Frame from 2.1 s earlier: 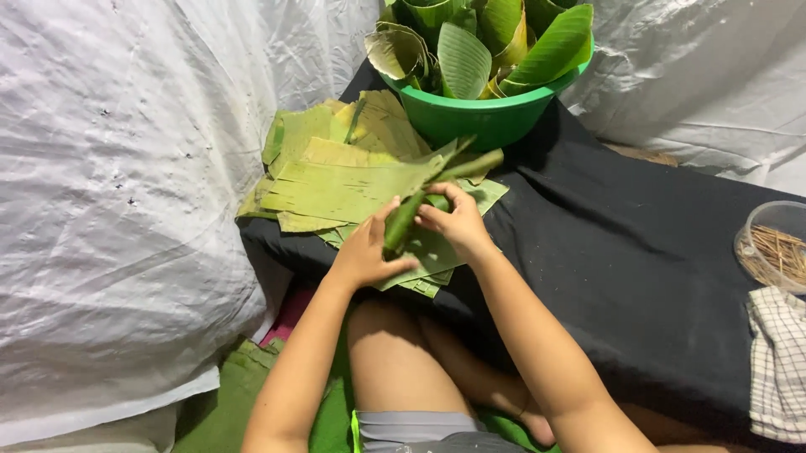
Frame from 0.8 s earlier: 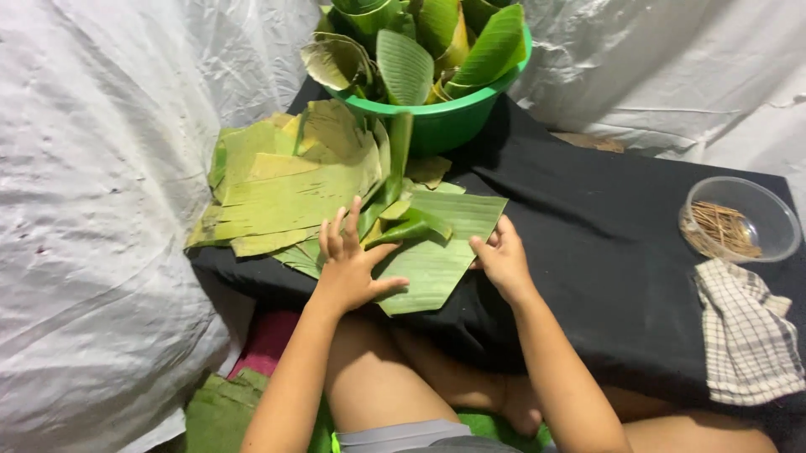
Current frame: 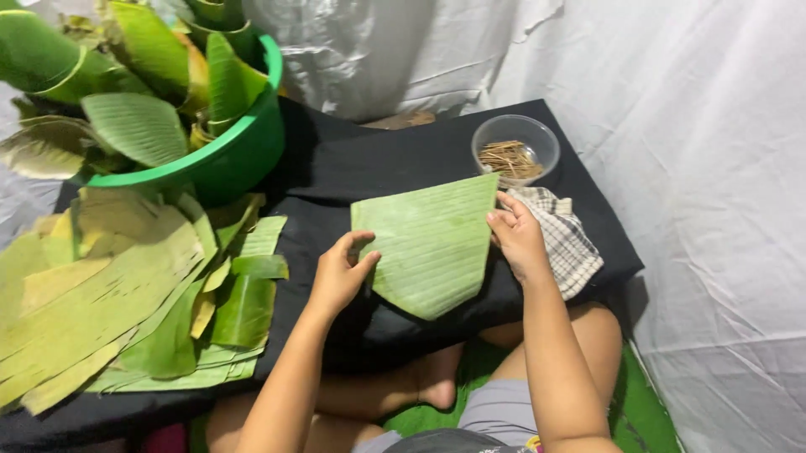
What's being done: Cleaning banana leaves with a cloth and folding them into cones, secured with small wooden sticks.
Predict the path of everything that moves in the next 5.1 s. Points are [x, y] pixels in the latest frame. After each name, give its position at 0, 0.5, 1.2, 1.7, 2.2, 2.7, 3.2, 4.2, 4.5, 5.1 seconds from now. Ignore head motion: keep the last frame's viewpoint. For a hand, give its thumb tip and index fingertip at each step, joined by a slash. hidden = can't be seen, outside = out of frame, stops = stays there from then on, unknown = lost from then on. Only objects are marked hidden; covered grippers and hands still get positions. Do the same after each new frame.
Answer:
trimmed banana leaf sheet: [428, 243] [386, 242] [386, 242] [386, 242] [386, 242] [386, 242] [386, 242] [386, 242] [386, 242] [404, 257]
white checkered cloth: [558, 239] [549, 227] [391, 231] [459, 218] [397, 265] [461, 253] [401, 234] [431, 270] [531, 253] [548, 241]
left hand: [379, 258]/[372, 236] [365, 276]/[360, 248] [364, 278]/[358, 253] [362, 276]/[357, 251] [363, 277]/[359, 251] [372, 275]/[354, 245] [371, 281]/[354, 251] [373, 278]/[360, 244] [386, 281]/[367, 243] [420, 269]/[418, 269]
right hand: [492, 216]/[499, 195] [539, 226]/[537, 205] [390, 247]/[380, 224] [457, 210]/[455, 205] [386, 274]/[377, 262] [467, 241]/[456, 232] [392, 237]/[380, 221] [423, 267]/[411, 247] [528, 241]/[516, 227] [469, 280]/[452, 260]

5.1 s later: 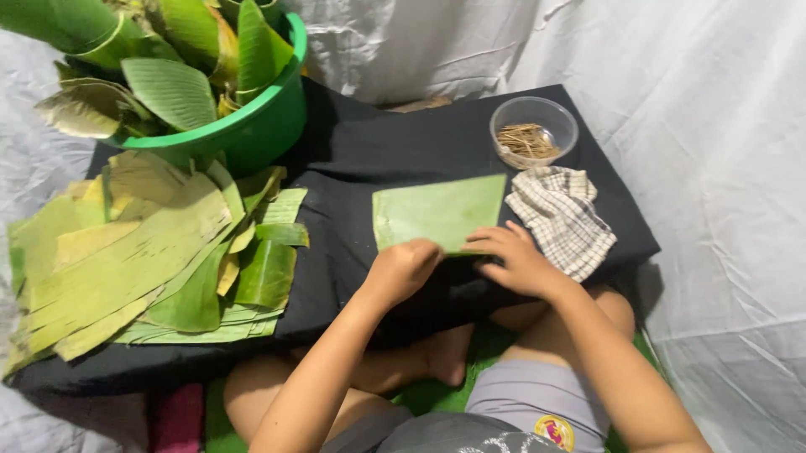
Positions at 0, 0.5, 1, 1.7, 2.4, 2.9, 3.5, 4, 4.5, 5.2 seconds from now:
trimmed banana leaf sheet: [437, 219] [417, 217] [401, 225] [401, 225] [401, 225] [401, 225] [401, 225] [429, 250] [421, 202] [435, 264]
white checkered cloth: [560, 220] [560, 220] [557, 224] [377, 248] [447, 212] [433, 202] [559, 217] [561, 227] stops
left hand: [438, 256]/[435, 256] [382, 200]/[363, 189] [373, 277]/[365, 242] [369, 282]/[356, 259] [369, 291]/[358, 259] [366, 300]/[355, 267] [367, 257]/[357, 245] [378, 245]/[361, 219] [368, 264]/[377, 243] [398, 287]/[380, 249]
right hand: [484, 271]/[467, 250] [487, 196]/[483, 198] [522, 233]/[534, 193] [366, 254]/[357, 229] [442, 210]/[436, 194] [428, 199]/[430, 187] [501, 209]/[496, 193] [438, 216]/[443, 201] [481, 223]/[464, 213] [472, 216]/[484, 200]

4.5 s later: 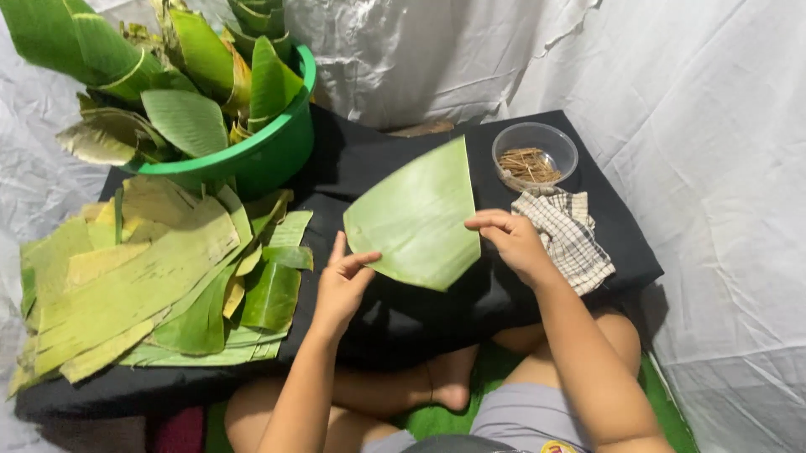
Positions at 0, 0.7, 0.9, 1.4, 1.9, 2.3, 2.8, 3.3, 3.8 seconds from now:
trimmed banana leaf sheet: [418, 219] [434, 278] [429, 282] [425, 289] [435, 288] [440, 282] [453, 282] [451, 309] [453, 312]
left hand: [370, 274]/[379, 253] [400, 297]/[382, 258] [393, 288]/[372, 260] [414, 294]/[384, 253] [424, 299]/[389, 257] [431, 306]/[392, 266] [433, 316]/[444, 259] [414, 295]/[432, 245] [449, 335]/[449, 288]
right hand: [483, 234]/[465, 223] [474, 226]/[486, 210] [469, 229]/[472, 213] [469, 277]/[443, 248] [463, 265]/[503, 236] [443, 272]/[458, 292] [447, 287]/[437, 291] [457, 274]/[447, 271] [451, 299]/[443, 278]

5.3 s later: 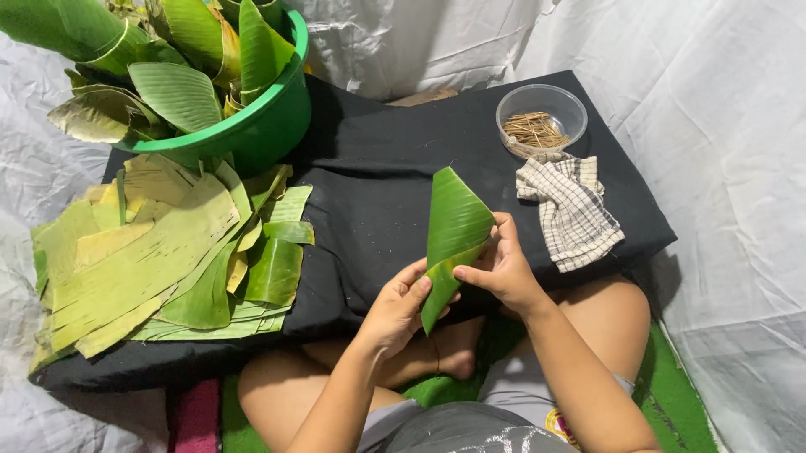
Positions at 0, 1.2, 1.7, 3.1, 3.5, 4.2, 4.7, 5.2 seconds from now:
trimmed banana leaf sheet: [453, 239] [454, 236] [452, 245] [436, 249] [436, 251] [432, 240] [457, 231] [452, 239]
left hand: [428, 277]/[435, 255] [409, 268]/[416, 258] [421, 289]/[408, 249] [372, 259]/[364, 234] [406, 277]/[374, 246] [426, 260]/[405, 245] [399, 237]/[403, 237] [395, 249]/[400, 234]
right hand: [453, 273]/[479, 224] [464, 260]/[463, 247] [463, 225]/[460, 219] [479, 218]/[479, 199] [462, 238]/[445, 222] [450, 244]/[446, 227] [430, 274]/[418, 248] [475, 259]/[469, 254]

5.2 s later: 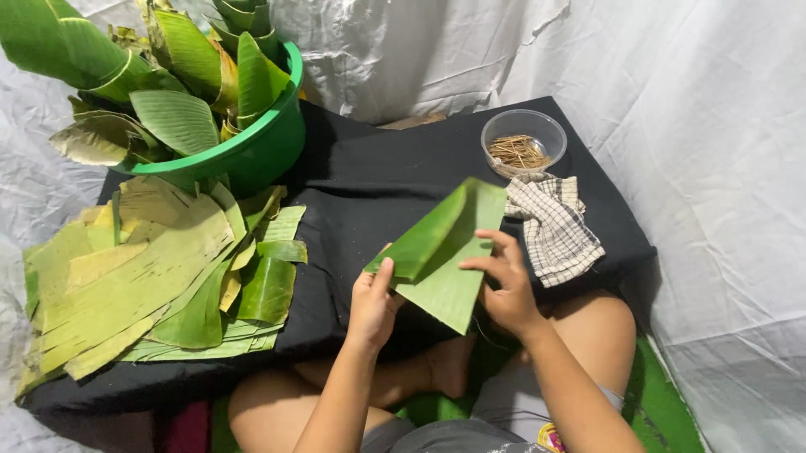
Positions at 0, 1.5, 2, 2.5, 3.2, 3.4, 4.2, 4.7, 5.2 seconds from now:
trimmed banana leaf sheet: [441, 252] [427, 273] [419, 282] [385, 257] [456, 278] [451, 265] [431, 255] stops
left hand: [386, 262]/[391, 248] [424, 308]/[401, 270] [414, 286]/[400, 264] [399, 272]/[367, 258] [408, 295]/[407, 232] [401, 269]/[422, 246] [381, 283]/[389, 250] [399, 293]/[370, 244] [381, 289]/[397, 251]
right hand: [464, 271]/[457, 266] [459, 250]/[447, 221] [432, 289]/[417, 294] [443, 273]/[437, 265] [465, 238]/[455, 241] [435, 240]/[437, 241] [434, 269]/[435, 257] [429, 274]/[430, 262] [442, 238]/[440, 236]

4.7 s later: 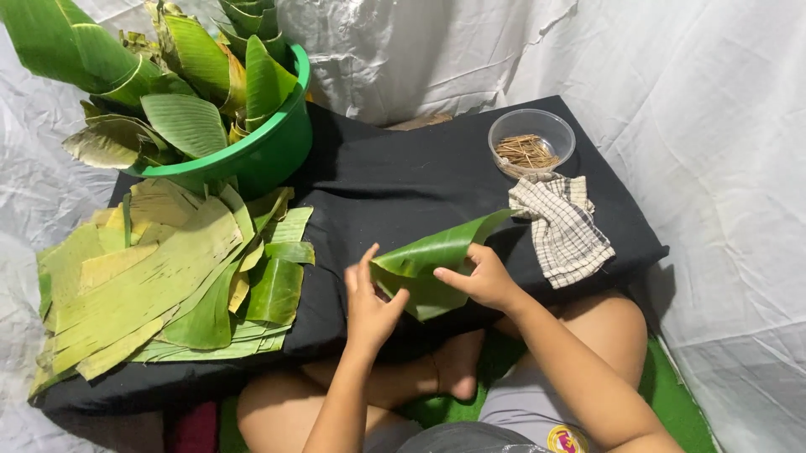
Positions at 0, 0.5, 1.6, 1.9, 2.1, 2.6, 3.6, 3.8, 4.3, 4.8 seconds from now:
trimmed banana leaf sheet: [435, 260] [438, 255] [441, 267] [443, 273] [423, 297] [444, 285] [436, 276] [428, 288] [432, 266] [432, 259]
left hand: [404, 294]/[375, 246] [386, 290]/[402, 252] [382, 281]/[386, 268] [383, 283]/[384, 269] [367, 283]/[362, 267] [414, 289]/[400, 271] [383, 290]/[384, 275] [373, 286]/[380, 280] [408, 295]/[405, 277] [424, 281]/[387, 250]
right hand: [434, 275]/[435, 263] [447, 240]/[445, 237] [489, 240]/[510, 207] [481, 239]/[522, 206] [477, 243]/[513, 207] [478, 243]/[494, 212] [515, 225]/[498, 249] [525, 210]/[499, 260] [480, 238]/[475, 237] [438, 275]/[450, 287]

